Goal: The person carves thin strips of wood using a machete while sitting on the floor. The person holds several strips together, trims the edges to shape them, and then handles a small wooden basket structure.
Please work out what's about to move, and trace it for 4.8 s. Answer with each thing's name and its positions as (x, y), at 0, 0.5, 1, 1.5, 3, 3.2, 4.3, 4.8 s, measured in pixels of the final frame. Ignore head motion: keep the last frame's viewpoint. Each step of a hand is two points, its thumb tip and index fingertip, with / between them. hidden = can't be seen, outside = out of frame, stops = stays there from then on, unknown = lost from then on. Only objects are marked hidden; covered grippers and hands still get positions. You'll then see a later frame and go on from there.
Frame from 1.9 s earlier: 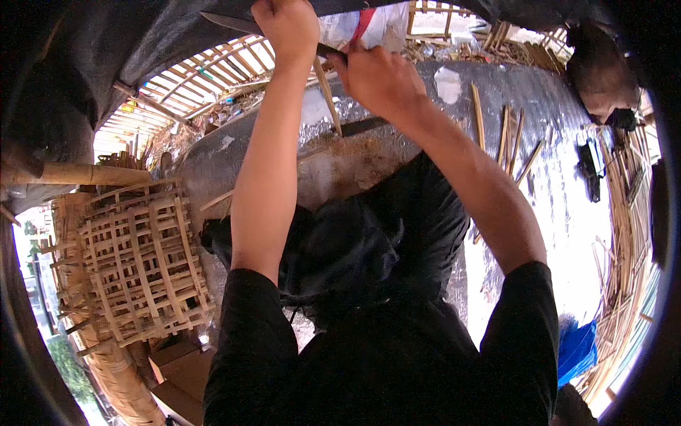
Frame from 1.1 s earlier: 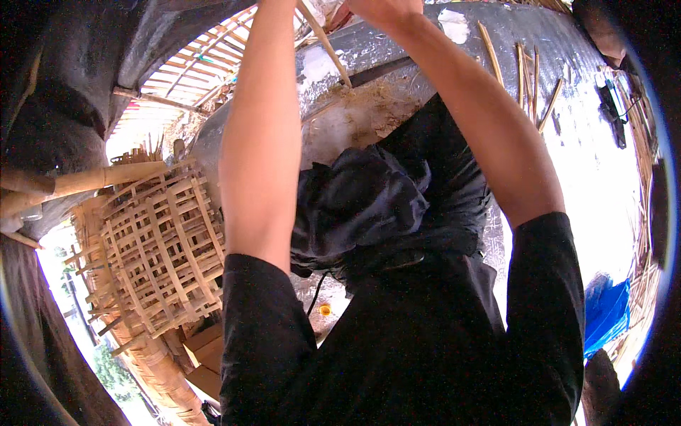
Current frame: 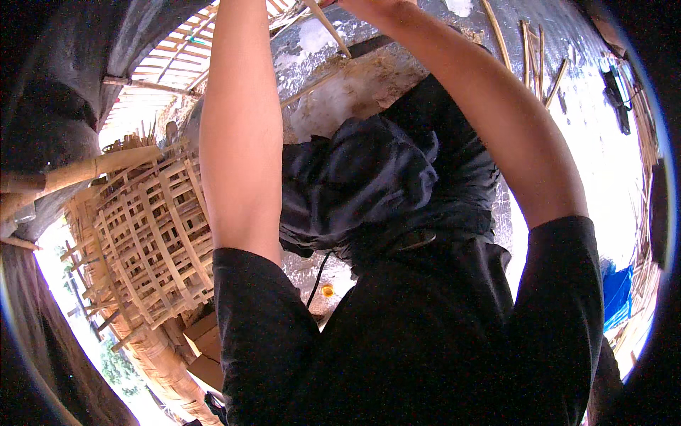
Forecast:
long split bamboo strip: (318, 15) (317, 7) (345, 15) hidden (339, 15) (349, 20) (336, 19) (345, 33)
right hand: outside outside outside outside (386, 12)/(386, 1) (390, 12)/(390, 1) (385, 19)/(389, 11) (387, 35)/(388, 19)

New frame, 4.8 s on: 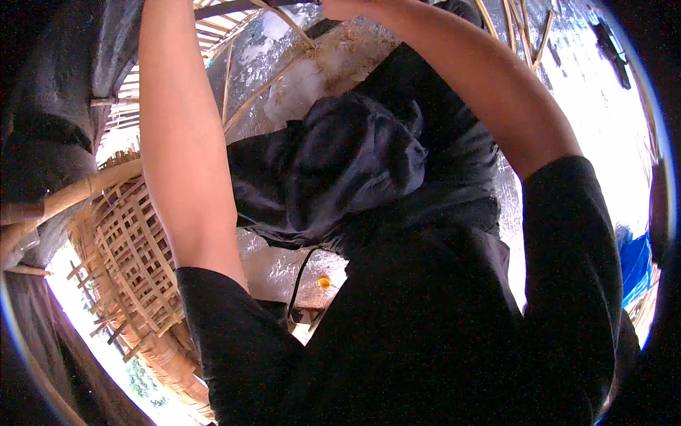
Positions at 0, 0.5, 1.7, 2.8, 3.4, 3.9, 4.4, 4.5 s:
long knife with metal handle: (285, 2) outside (307, 22) (307, 34) (309, 19) (301, 7) stops
long split bamboo strip: (275, 10) outside outside outside outside outside outside outside
right hand: (335, 5)/outside (340, 8)/(348, 2) (322, 36)/(344, 25) (308, 47)/(325, 56) (326, 42)/(340, 46) (330, 21)/(349, 10) (339, 15)/outside (340, 12)/outside

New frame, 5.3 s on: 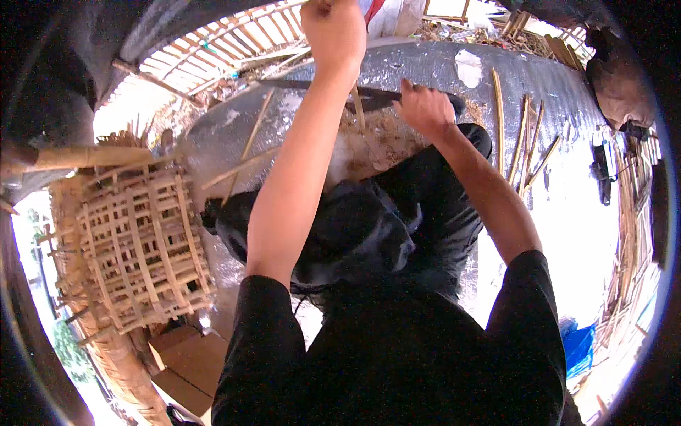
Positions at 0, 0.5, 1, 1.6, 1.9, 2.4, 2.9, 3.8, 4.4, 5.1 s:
long knife with metal handle: (367, 92) (347, 120) (360, 114) (360, 108) (354, 112) (358, 97) (364, 92) (378, 93) (369, 100) (361, 94)
long split bamboo strip: (354, 91) (337, 123) (349, 106) (349, 85) (342, 98) (329, 96) (336, 96) (357, 111) (337, 75) (306, 55)
left hand: outside outside/(355, 7) outside/(361, 10) outside/(319, 14) outside/(320, 15) outside/(300, 16) outside/(315, 5) outside (314, 22)/(308, 17) (269, 48)/(261, 34)
right hand: (398, 106)/(410, 92) (453, 153)/(471, 122) (441, 189)/(476, 157) (447, 198)/(477, 162) (435, 191)/(470, 155) (366, 111)/(377, 111) (383, 107)/(400, 108) (395, 106)/(407, 95) (396, 115)/(395, 102) (391, 104)/(389, 94)

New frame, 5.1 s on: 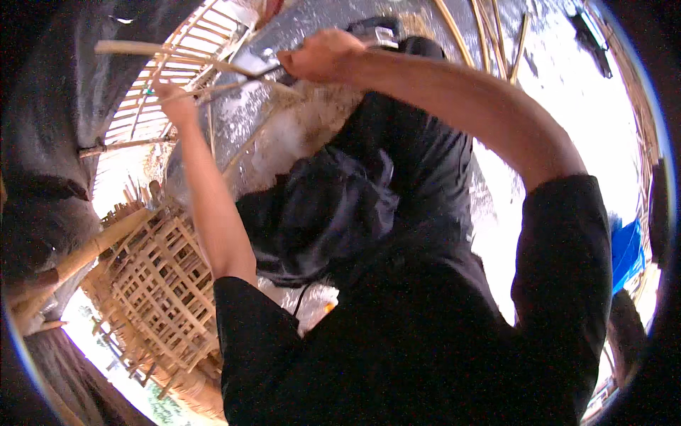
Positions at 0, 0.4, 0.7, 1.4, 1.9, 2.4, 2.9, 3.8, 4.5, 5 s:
long knife with metal handle: (266, 71) (275, 67) (280, 73) (306, 72) (289, 65) (283, 62) (298, 88) (287, 99) (320, 95) (311, 99)
long split bamboo strip: (208, 64) (216, 55) (231, 66) (276, 85) (257, 78) (240, 72) (228, 69) (202, 90) (257, 57) (234, 62)
left hand: (170, 81)/(158, 74) (173, 33)/(183, 25) (182, 25)/(198, 52) (195, 17)/(212, 30) outside/(241, 12) (174, 19)/(187, 26) (185, 26)/(192, 54) (165, 63)/(174, 84) (243, 0)/(244, 25) (222, 17)/(220, 48)
right hand: (301, 64)/(295, 55) (299, 68)/(302, 55) (299, 75)/(306, 59) (337, 71)/(341, 56) (290, 60)/(308, 44) (371, 65)/(371, 50) (328, 119)/(341, 109) (326, 121)/(346, 109) (352, 134)/(365, 137) (352, 137)/(363, 137)

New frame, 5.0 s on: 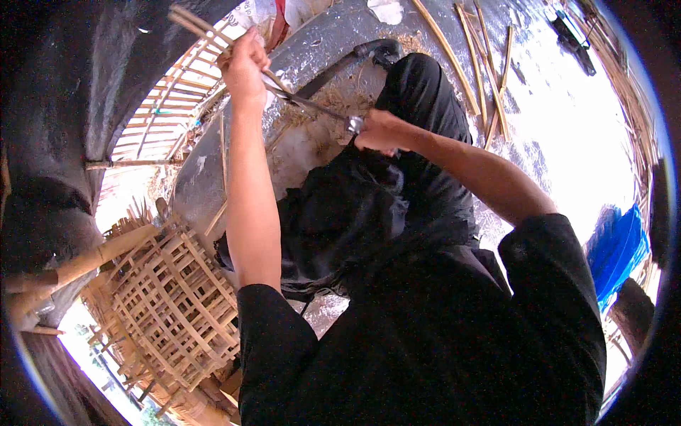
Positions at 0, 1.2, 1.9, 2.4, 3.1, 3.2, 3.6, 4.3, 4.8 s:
long knife with metal handle: (325, 112) (330, 126) (322, 83) (319, 86) (305, 94) (316, 91) (309, 100) (332, 82) (327, 82)
long split bamboo strip: (261, 70) (256, 93) (254, 58) (269, 52) (247, 67) (264, 61) (251, 65) (277, 62) (278, 56)
left hand: (252, 30)/(249, 57) (231, 57)/(234, 80) (213, 14)/(223, 35) outside/(243, 15) (207, 10)/(215, 22) (221, 13)/(227, 21) (216, 17)/(224, 25) (223, 20)/(235, 23) outside/(245, 8)
right hand: (362, 146)/(372, 146) (364, 158)/(374, 164) (345, 105)/(354, 88) (338, 110)/(354, 98) (331, 114)/(349, 101) (334, 117)/(350, 104) (330, 122)/(345, 104) (358, 105)/(363, 89) (356, 108)/(361, 100)

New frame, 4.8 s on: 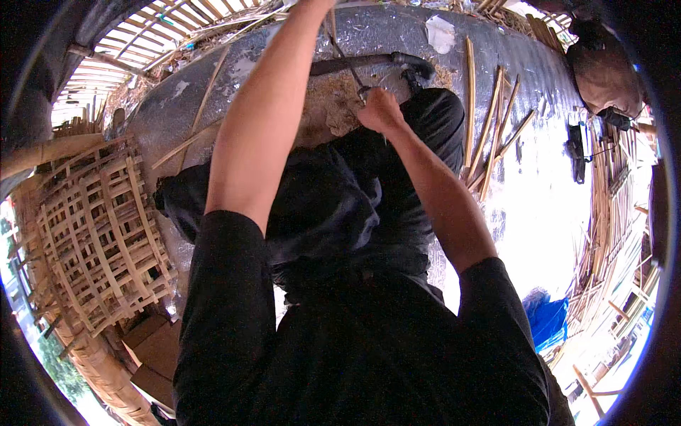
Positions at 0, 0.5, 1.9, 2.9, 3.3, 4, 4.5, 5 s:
long knife with metal handle: (352, 70) (351, 71) (367, 87) (345, 82) (351, 80) (348, 67) (365, 92) (371, 88)
long split bamboo strip: (333, 21) (328, 31) (301, 18) (161, 68) (160, 66) (109, 31) (151, 37) (197, 74)
left hand: outside outside outside (88, 59)/(93, 59) (80, 61)/(89, 56) unknown
right hand: (365, 108)/(373, 103) (368, 105)/(372, 105) (384, 112)/(394, 103) (383, 115)/(386, 104) (380, 115)/(392, 103) (353, 124)/(369, 124) (378, 128)/(393, 138) (380, 119)/(389, 137)

